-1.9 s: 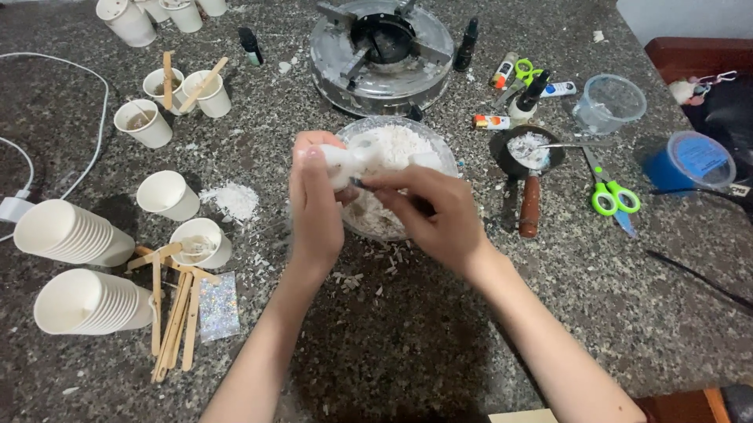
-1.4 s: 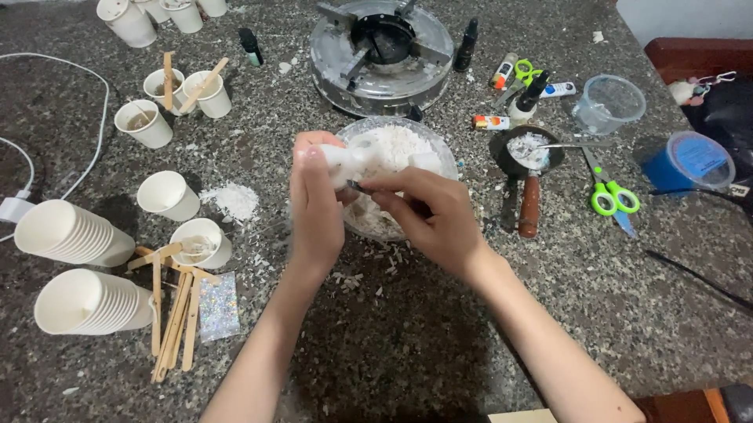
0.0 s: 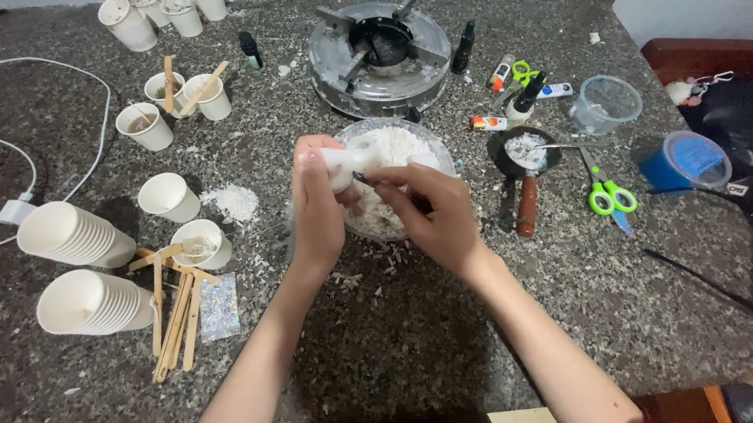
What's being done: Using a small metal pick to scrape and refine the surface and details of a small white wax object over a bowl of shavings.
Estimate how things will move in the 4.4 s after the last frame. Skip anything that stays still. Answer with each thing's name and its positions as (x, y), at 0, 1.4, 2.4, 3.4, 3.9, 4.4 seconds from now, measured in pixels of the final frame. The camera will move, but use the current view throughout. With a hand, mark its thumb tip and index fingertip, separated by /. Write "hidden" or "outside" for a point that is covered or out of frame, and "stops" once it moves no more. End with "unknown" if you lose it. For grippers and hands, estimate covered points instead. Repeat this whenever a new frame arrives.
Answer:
thin metal scraping blade: (364, 180) (374, 170) (367, 175) (365, 176) (351, 189) (393, 153)
left hand: (313, 162)/(342, 169) (308, 153)/(344, 156) (319, 153)/(351, 163) (322, 160)/(350, 168) (307, 152)/(344, 154) (318, 167)/(355, 173)
right hand: (381, 183)/(367, 170) (390, 177)/(376, 167) (383, 182)/(369, 172) (381, 181)/(369, 168) (374, 196)/(358, 182) (407, 160)/(392, 155)

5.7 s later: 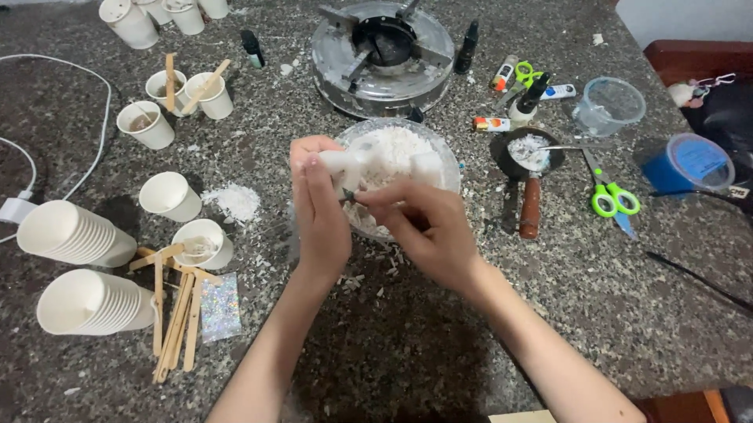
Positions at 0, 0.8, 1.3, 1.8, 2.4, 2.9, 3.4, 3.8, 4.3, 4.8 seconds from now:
small white wax piece: (335, 167) (337, 171) (344, 168) (368, 152) (362, 144) (364, 148) (364, 153) (365, 155) (365, 153) (368, 159)
thin metal scraping blade: (352, 197) (354, 191) (365, 179) (396, 163) (390, 162) (395, 174) stops
left hand: (308, 158)/(346, 163) (312, 157)/(339, 152) (322, 162)/(340, 150) (387, 165)/(365, 123) (383, 170)/(344, 98) (382, 178)/(354, 124) (381, 186)/(359, 133) (382, 187)/(363, 135) (378, 183)/(365, 128) (380, 187)/(370, 132)
right hand: (374, 202)/(360, 195) (375, 193)/(359, 188) (380, 189)/(368, 178) (410, 161)/(391, 158) (401, 171)/(386, 159) (411, 179)/(396, 169) (408, 182)/(396, 172) (405, 178)/(396, 165) stops

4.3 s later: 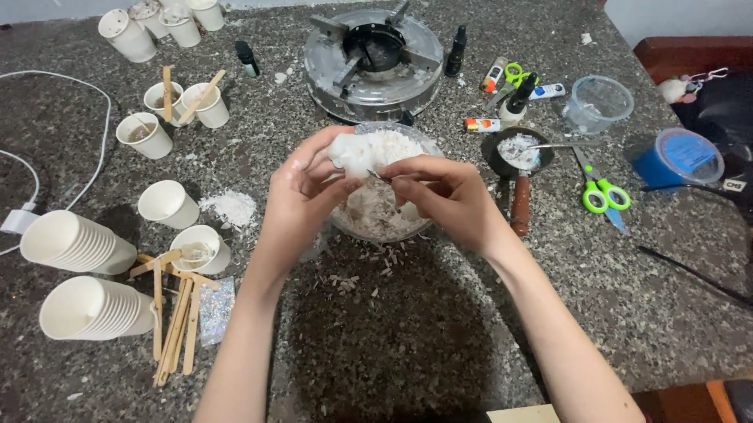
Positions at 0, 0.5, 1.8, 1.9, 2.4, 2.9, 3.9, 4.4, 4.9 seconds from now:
small white wax piece: (352, 155) (355, 161) (351, 154) (353, 154) (352, 156) (354, 155) (354, 161) (361, 172) (357, 168)
thin metal scraping blade: (379, 177) (382, 174) (378, 180) (378, 181) (377, 178) (377, 171) (368, 179) (390, 157) (365, 181)
left hand: (365, 184)/(351, 131) (367, 188)/(356, 134) (361, 180)/(350, 126) (363, 184)/(351, 131) (362, 184)/(351, 134) (372, 181)/(354, 126) (366, 174)/(357, 134) (366, 182)/(367, 146) (361, 178)/(361, 143)
right hand: (396, 181)/(382, 171) (397, 180)/(383, 166) (396, 187)/(382, 176) (398, 187)/(382, 177) (394, 187)/(381, 174) (388, 179)/(377, 164) (383, 186)/(370, 176) (398, 173)/(385, 162) (384, 184)/(369, 181)

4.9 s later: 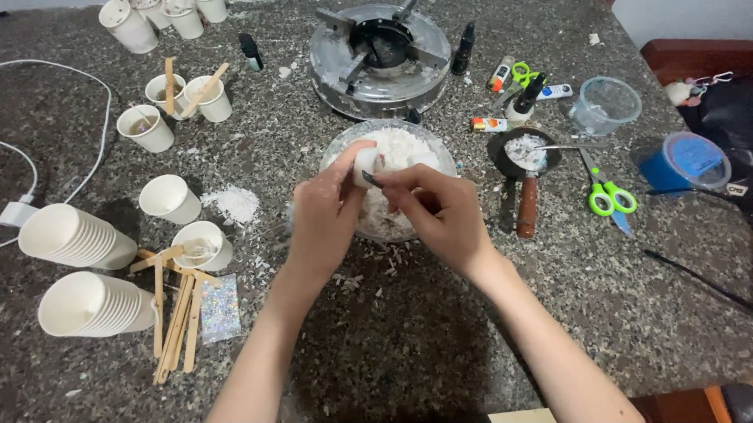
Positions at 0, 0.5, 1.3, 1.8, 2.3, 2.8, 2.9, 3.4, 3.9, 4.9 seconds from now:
thin metal scraping blade: (373, 180) (383, 176) (379, 172) (396, 156) (372, 178) (398, 157) (408, 144) (375, 177) (378, 175) (391, 165)
right hand: (392, 184)/(377, 180) (398, 184)/(381, 180) (395, 179)/(381, 170) (410, 168)/(396, 161) (389, 183)/(377, 179) (413, 168)/(397, 163) (423, 157)/(411, 144) (393, 186)/(382, 181) (397, 183)/(385, 178) (405, 176)/(392, 168)

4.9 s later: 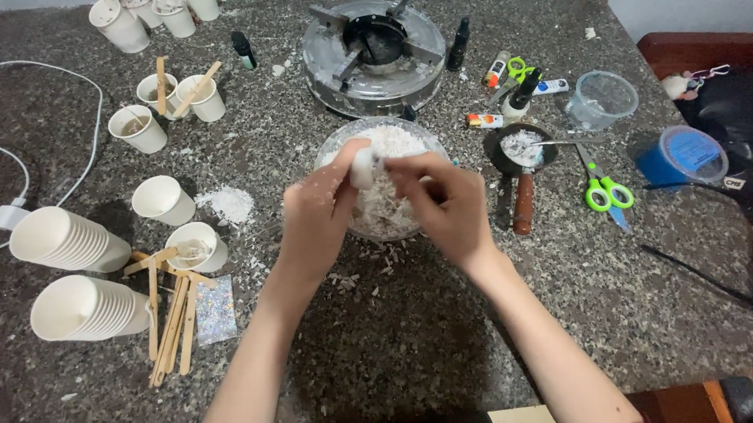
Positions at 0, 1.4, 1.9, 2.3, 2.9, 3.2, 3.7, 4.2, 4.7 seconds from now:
small white wax piece: (364, 168) (338, 170) (357, 133) outside (351, 23) (342, 16) (345, 20) (341, 24) (341, 11)
thin metal scraping blade: (384, 163) (386, 168) (376, 159) (373, 49) (363, 60) (368, 47) (371, 42) (367, 43) (359, 60)
left hand: (362, 179)/(362, 139) (336, 156)/(343, 152) (343, 105)/(368, 117) outside/(378, 5) outside/(371, 54) outside/(362, 50) outside/(363, 49) outside/(361, 52) outside/(365, 33)
right hand: (398, 174)/(384, 166) (401, 176)/(375, 162) (387, 167)/(376, 123) (394, 69)/outside (388, 78)/(370, 30) (389, 71)/(366, 48) (390, 64)/(367, 43) (380, 62)/(360, 37) (371, 77)/(352, 44)

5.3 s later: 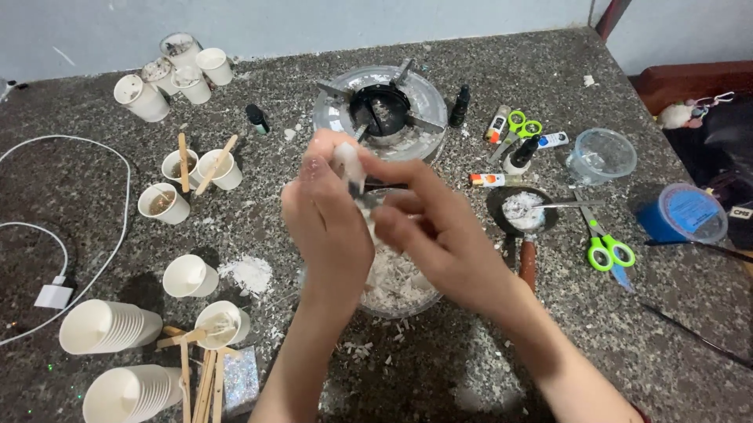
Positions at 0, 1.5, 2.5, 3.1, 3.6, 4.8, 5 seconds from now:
small white wax piece: (348, 166) (350, 170) (352, 178) (345, 182) (350, 182) (339, 180) (342, 184)
thin metal scraping blade: (365, 199) (369, 191) (377, 186) (358, 213) (369, 191) (372, 199) (347, 213)
left hand: (319, 155)/(362, 183) (311, 157)/(360, 186) (309, 165)/(372, 166) (310, 172)/(363, 177) (308, 165)/(346, 204) (327, 154)/(347, 155) (324, 183)/(341, 167)
right hand: (375, 217)/(357, 177) (384, 210)/(363, 178) (395, 204)/(370, 177) (377, 227)/(363, 195) (381, 209)/(362, 179) (390, 217)/(378, 197) (377, 230)/(358, 217)

